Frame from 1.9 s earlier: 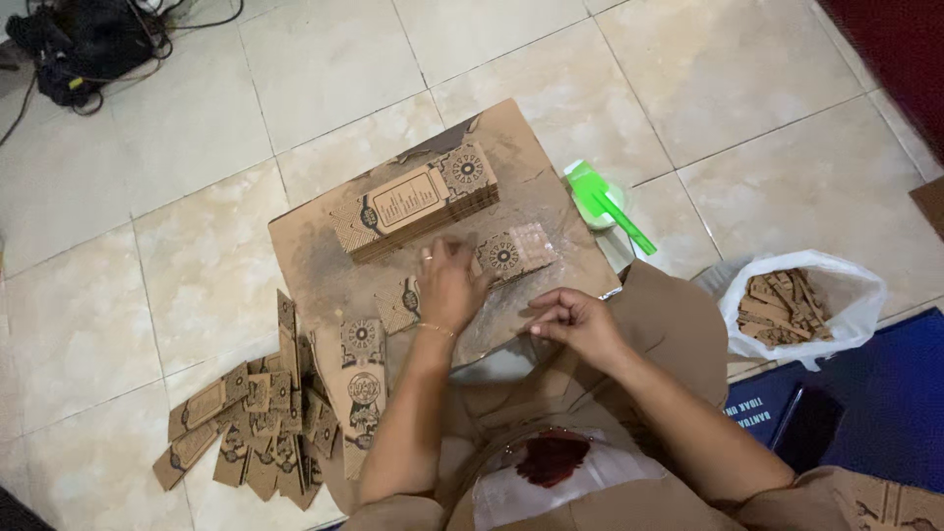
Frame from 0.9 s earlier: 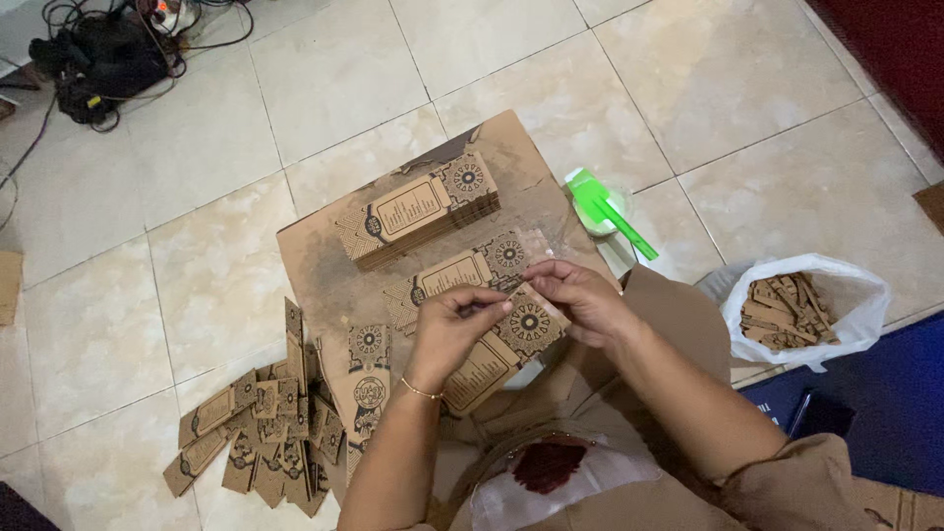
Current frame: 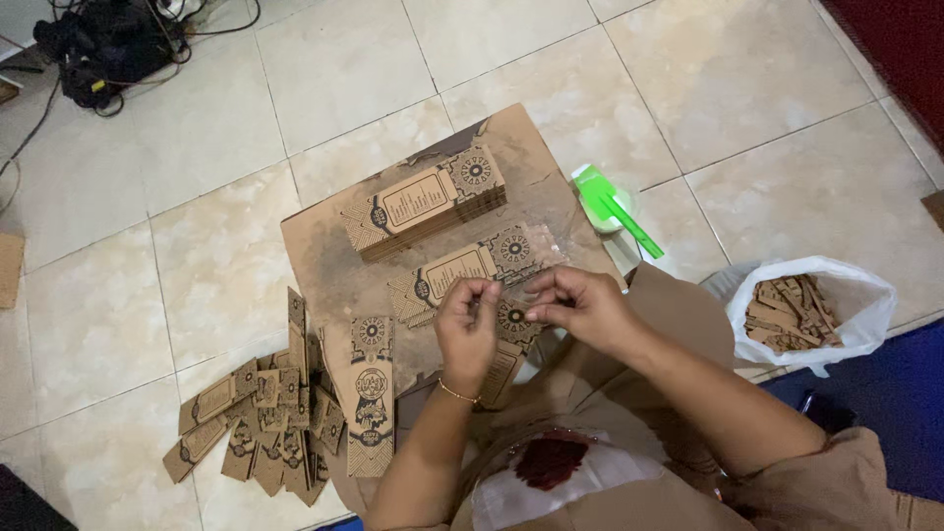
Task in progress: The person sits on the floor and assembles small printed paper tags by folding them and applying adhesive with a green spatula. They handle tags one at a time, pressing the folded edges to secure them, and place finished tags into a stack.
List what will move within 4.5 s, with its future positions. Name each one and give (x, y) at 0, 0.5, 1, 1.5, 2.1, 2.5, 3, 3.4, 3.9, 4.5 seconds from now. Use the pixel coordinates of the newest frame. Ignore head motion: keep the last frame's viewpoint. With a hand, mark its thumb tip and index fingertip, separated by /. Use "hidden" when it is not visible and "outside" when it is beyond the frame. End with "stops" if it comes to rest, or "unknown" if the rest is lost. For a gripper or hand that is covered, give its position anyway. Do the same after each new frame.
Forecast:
printed brown paper tag: (503, 354) (498, 362) (293, 393) (326, 411) stops
printed brown paper tag: (463, 271) (463, 271) (463, 271) (479, 272) (506, 355) (509, 360) (509, 361) (498, 352) (293, 389) (235, 435)
printed brown paper tag: hidden hidden hidden hidden (467, 278) (467, 278) (467, 278) (467, 278) (467, 278) (487, 279)
left hand: (496, 286)/(497, 293) (483, 290)/(483, 289) (355, 282)/(345, 275) (510, 271)/(496, 234) (523, 307)/(523, 296) (518, 298)/(520, 295) (508, 287)/(508, 295) (499, 284)/(498, 280) (357, 278)/(348, 268) (507, 264)/(496, 247)
right hand: (536, 314)/(531, 291) (547, 291)/(533, 262) (535, 334)/(526, 309) (550, 320)/(539, 301) (556, 282)/(545, 274) (530, 305)/(532, 281) (548, 320)/(543, 302) (563, 288)/(550, 275) (543, 337)/(533, 326) (557, 320)/(549, 306)

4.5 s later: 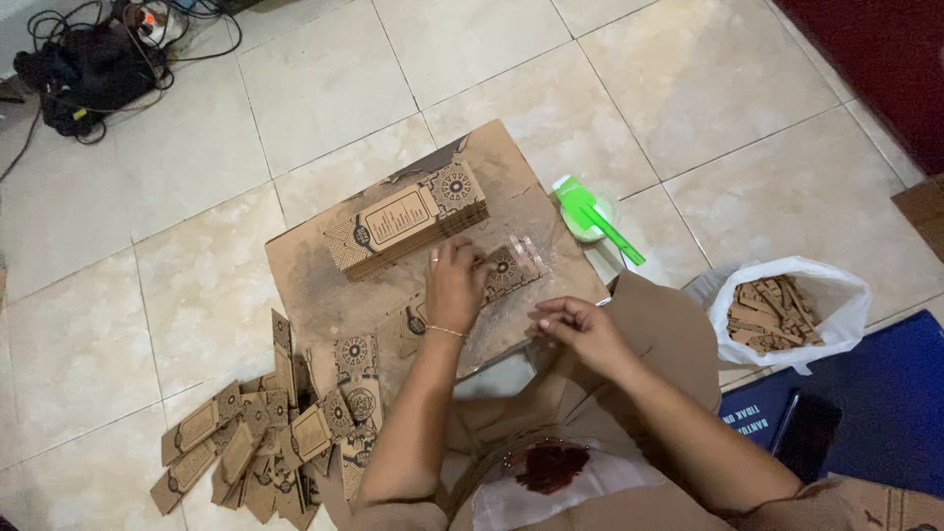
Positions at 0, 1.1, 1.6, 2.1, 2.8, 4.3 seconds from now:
printed brown paper tag: (472, 286) (484, 357) (479, 361) (282, 409) (263, 405) (263, 405)
printed brown paper tag: hidden (447, 276) (447, 276) (447, 276) (496, 310) (484, 365)
left hand: (492, 270)/(480, 254) (485, 294)/(485, 302) (484, 293)/(484, 291) (360, 295)/(354, 291) (503, 347)/(477, 285) (468, 294)/(480, 290)
right hand: (545, 324)/(536, 310) (523, 318)/(516, 300) (535, 293)/(524, 277) (531, 336)/(525, 315) (548, 281)/(558, 245) (532, 308)/(522, 287)

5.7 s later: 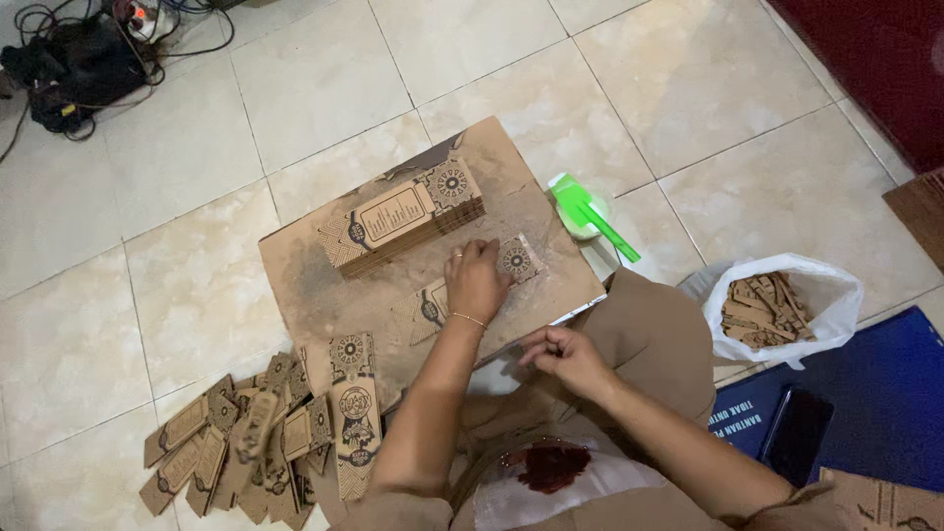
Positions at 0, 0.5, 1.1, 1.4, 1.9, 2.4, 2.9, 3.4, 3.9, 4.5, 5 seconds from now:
printed brown paper tag: (469, 285) (485, 333) (483, 381) (499, 364) (485, 383) (500, 380) (390, 403) (310, 410) (280, 414) (260, 445) (260, 445)
brown paper tag with round emblem: (356, 413) (356, 413) (356, 413) (356, 413) (356, 413) (356, 413) (356, 413) (298, 426) (210, 405) stops
printed brown paper tag: (397, 212) (397, 212) (397, 212) (397, 212) (397, 212) (397, 212) (397, 212) (397, 212) (397, 212) (397, 212) (439, 238)
left hand: (512, 278)/(496, 242) (499, 286)/(496, 268) (498, 331)/(496, 324) (504, 320)/(500, 318) (480, 308)/(483, 306) (494, 312)/(494, 311) (397, 368)/(340, 339) (338, 455)/(254, 412) (314, 430)/(246, 418) (319, 355)/(250, 359) (475, 263)/(441, 201)
right hand: (538, 362)/(523, 344) (541, 360)/(527, 340) (524, 325)/(515, 303) (511, 327)/(501, 297) (533, 325)/(521, 298) (513, 320)/(508, 293) (536, 342)/(523, 318) (540, 333)/(525, 307) (541, 329)/(525, 292) (578, 236)/(590, 201) (553, 398)/(521, 384)

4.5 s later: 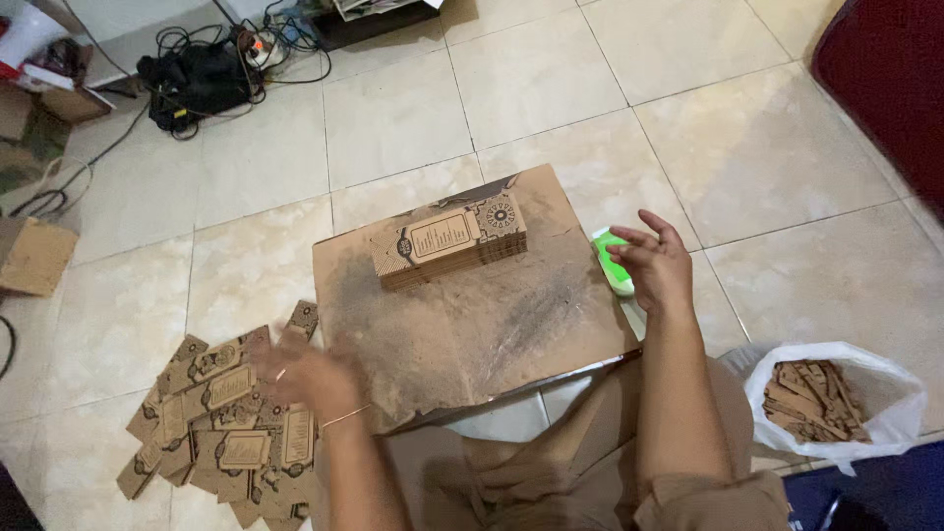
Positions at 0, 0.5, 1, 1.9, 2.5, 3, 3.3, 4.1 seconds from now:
printed brown paper tag: (443, 236) (477, 236) (531, 273) (521, 277) (517, 278) hidden hidden hidden
printed brown paper tag: hidden hidden (454, 205) (471, 200) (504, 276) (503, 276) (509, 278) hidden
printed brown paper tag: hidden hidden hidden hidden (450, 191) (450, 191) (451, 191) (500, 280)
left hand: (340, 338)/(273, 333) (509, 266)/(483, 198) (558, 300)/(553, 268) (513, 221)/(510, 167) (559, 286)/(556, 262) (558, 283)/(557, 260) (523, 219)/(494, 162) (550, 290)/(550, 266)
right hand: (622, 252)/(640, 216) (575, 420)/(543, 400) (593, 259)/(588, 235) (582, 270)/(573, 219) (583, 258)/(577, 214) (574, 265)/(563, 219) (576, 269)/(564, 217) (577, 262)/(562, 217)

